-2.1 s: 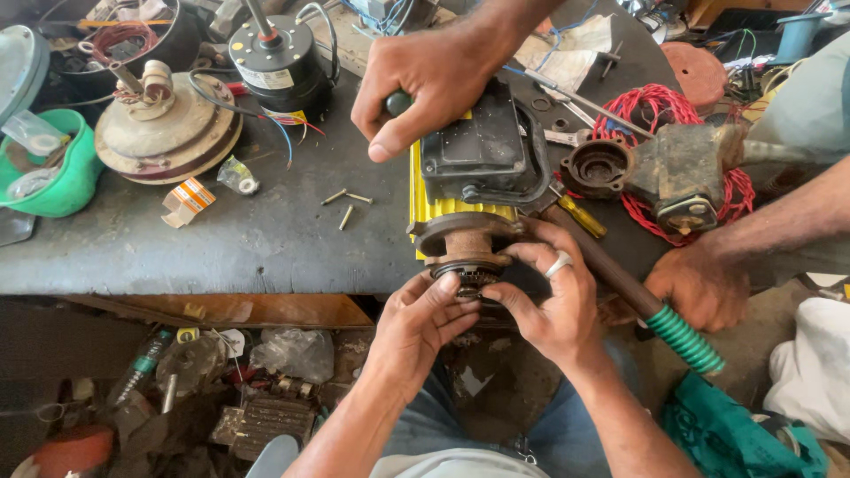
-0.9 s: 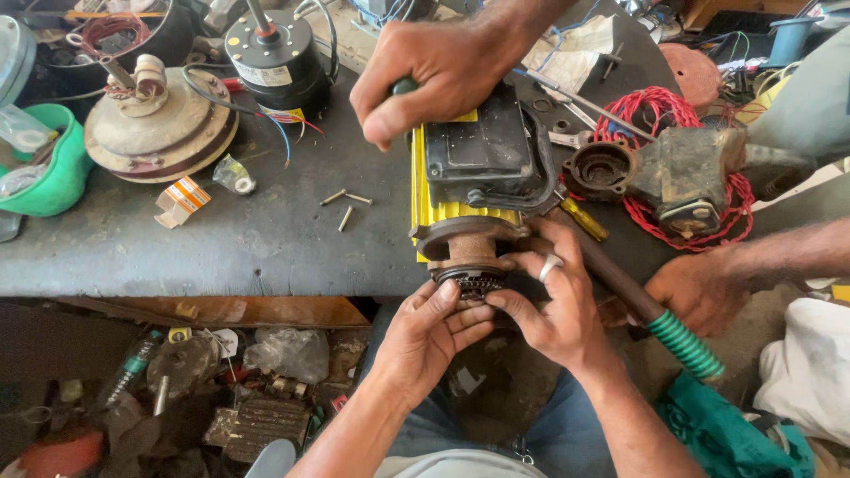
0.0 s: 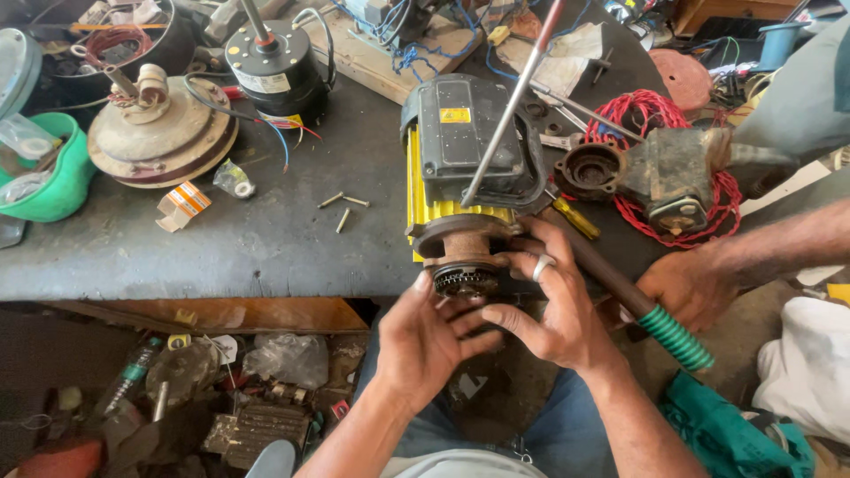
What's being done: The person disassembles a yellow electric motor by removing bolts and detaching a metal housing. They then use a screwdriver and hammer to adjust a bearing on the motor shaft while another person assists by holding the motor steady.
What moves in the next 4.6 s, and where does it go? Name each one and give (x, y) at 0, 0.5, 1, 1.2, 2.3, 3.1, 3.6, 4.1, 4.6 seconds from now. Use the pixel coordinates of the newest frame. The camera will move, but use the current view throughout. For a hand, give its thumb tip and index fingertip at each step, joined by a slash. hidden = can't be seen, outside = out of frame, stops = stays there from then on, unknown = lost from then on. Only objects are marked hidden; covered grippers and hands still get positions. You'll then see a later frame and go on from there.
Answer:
right hand: (487, 310)/(500, 260) (489, 296)/(498, 257) (487, 288)/(499, 259) (487, 287)/(504, 261) (485, 284)/(505, 259) (492, 298)/(498, 260) (494, 284)/(498, 254) stops

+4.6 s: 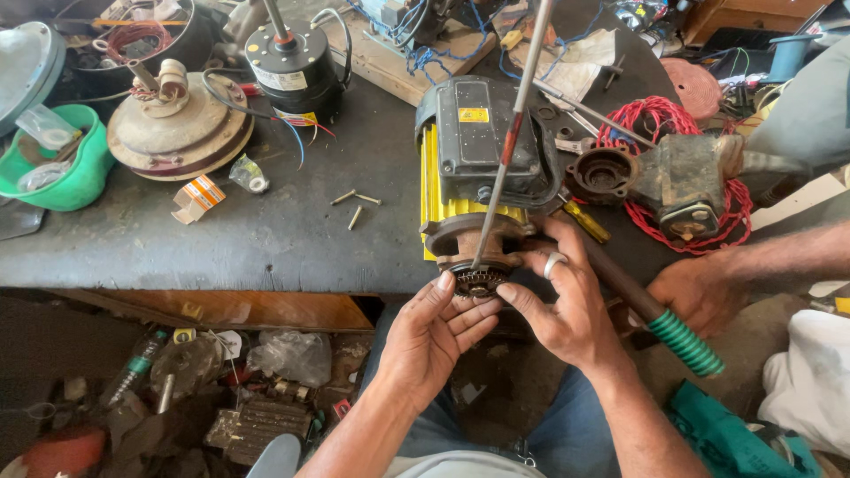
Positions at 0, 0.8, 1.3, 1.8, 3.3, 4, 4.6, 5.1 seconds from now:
round toothed impeller: (478, 281) (476, 281) (474, 280) (472, 283) (476, 285) (471, 297) (463, 290) (459, 283)
left hand: (441, 275)/(470, 275) (442, 277)/(469, 277) (434, 276)/(472, 276) (429, 283)/(466, 285) (496, 386)/(491, 359) (489, 380)/(484, 363) (490, 376)/(485, 360) (486, 376)/(481, 349)
right hand: (502, 285)/(508, 256) (501, 284)/(511, 255) (498, 280)/(510, 254) (491, 286)/(508, 257) (474, 320)/(549, 310) (485, 352)/(528, 332) (482, 355)/(522, 323) (474, 329)/(546, 313)

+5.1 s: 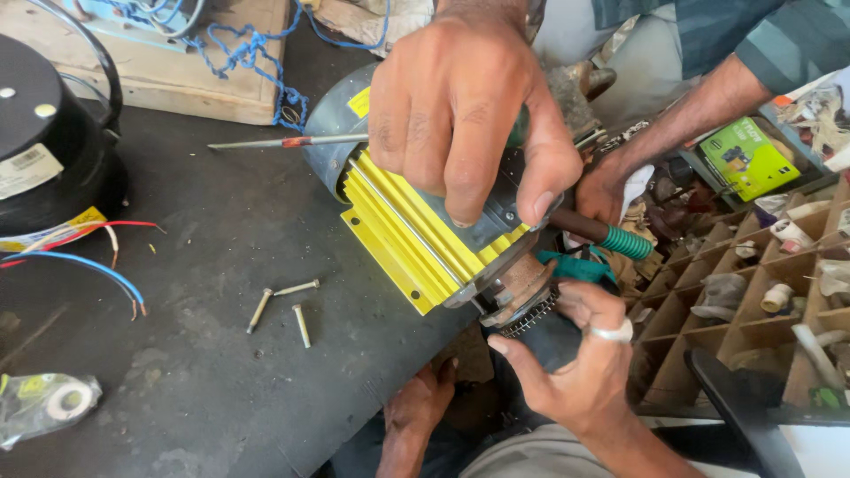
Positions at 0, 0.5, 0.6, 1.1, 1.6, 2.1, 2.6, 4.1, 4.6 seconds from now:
grey metal pump housing with bent pipe: (571, 100) (571, 100) (571, 100) (571, 100) (571, 100) (571, 100) (573, 104) (630, 110) (757, 229)
round toothed impeller: (530, 316) (514, 307) (508, 303) (504, 294) stops
hammer with green grip: (584, 227) (584, 227) (584, 227) (584, 227) (584, 227) (584, 227) (584, 227) (510, 157) (481, 124)
left hand: (456, 360)/(431, 338) (439, 361)/(415, 338) (440, 356)/(415, 329) (431, 366)/(410, 337) (472, 368)/(436, 349) (590, 338)/(591, 307) (591, 296)/(563, 237) (564, 183)/(553, 124) (729, 338)/(799, 323)
right hand: (510, 343)/(576, 284) (526, 348)/(488, 365) (512, 335)/(474, 381) (718, 220)/(652, 237) (725, 154)/(702, 146) (582, 92)/(595, 46) (600, 103)/(624, 73) (650, 154)/(670, 137) (688, 214)/(696, 190)

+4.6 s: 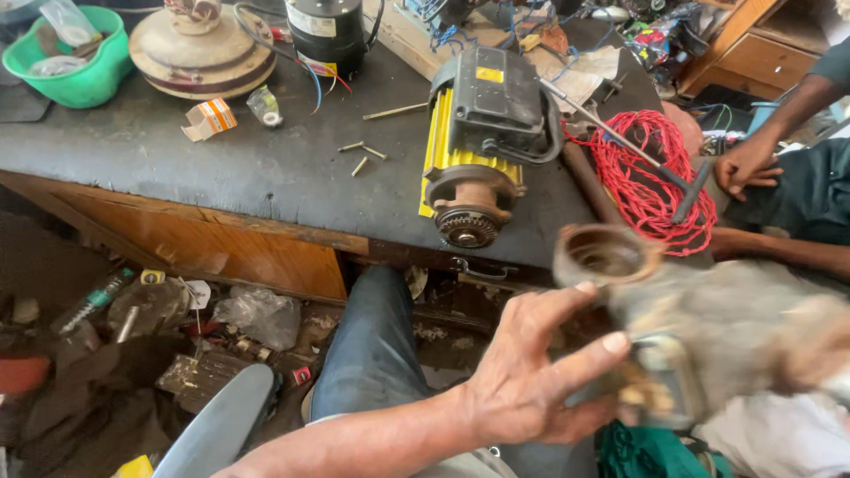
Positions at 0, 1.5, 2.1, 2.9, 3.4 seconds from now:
grey metal pump housing with bent pipe: (711, 332) (503, 197) (483, 195) (437, 168) (451, 191)
left hand: (616, 400)/(611, 341) (468, 211)/(449, 130) (471, 219)/(460, 141) (429, 183)/(429, 121) (478, 196)/(469, 136)
right hand: (749, 368)/(770, 347) (693, 50)/(659, 66) (580, 242)/(588, 200) (491, 269)/(512, 209) (483, 274)/(512, 218)

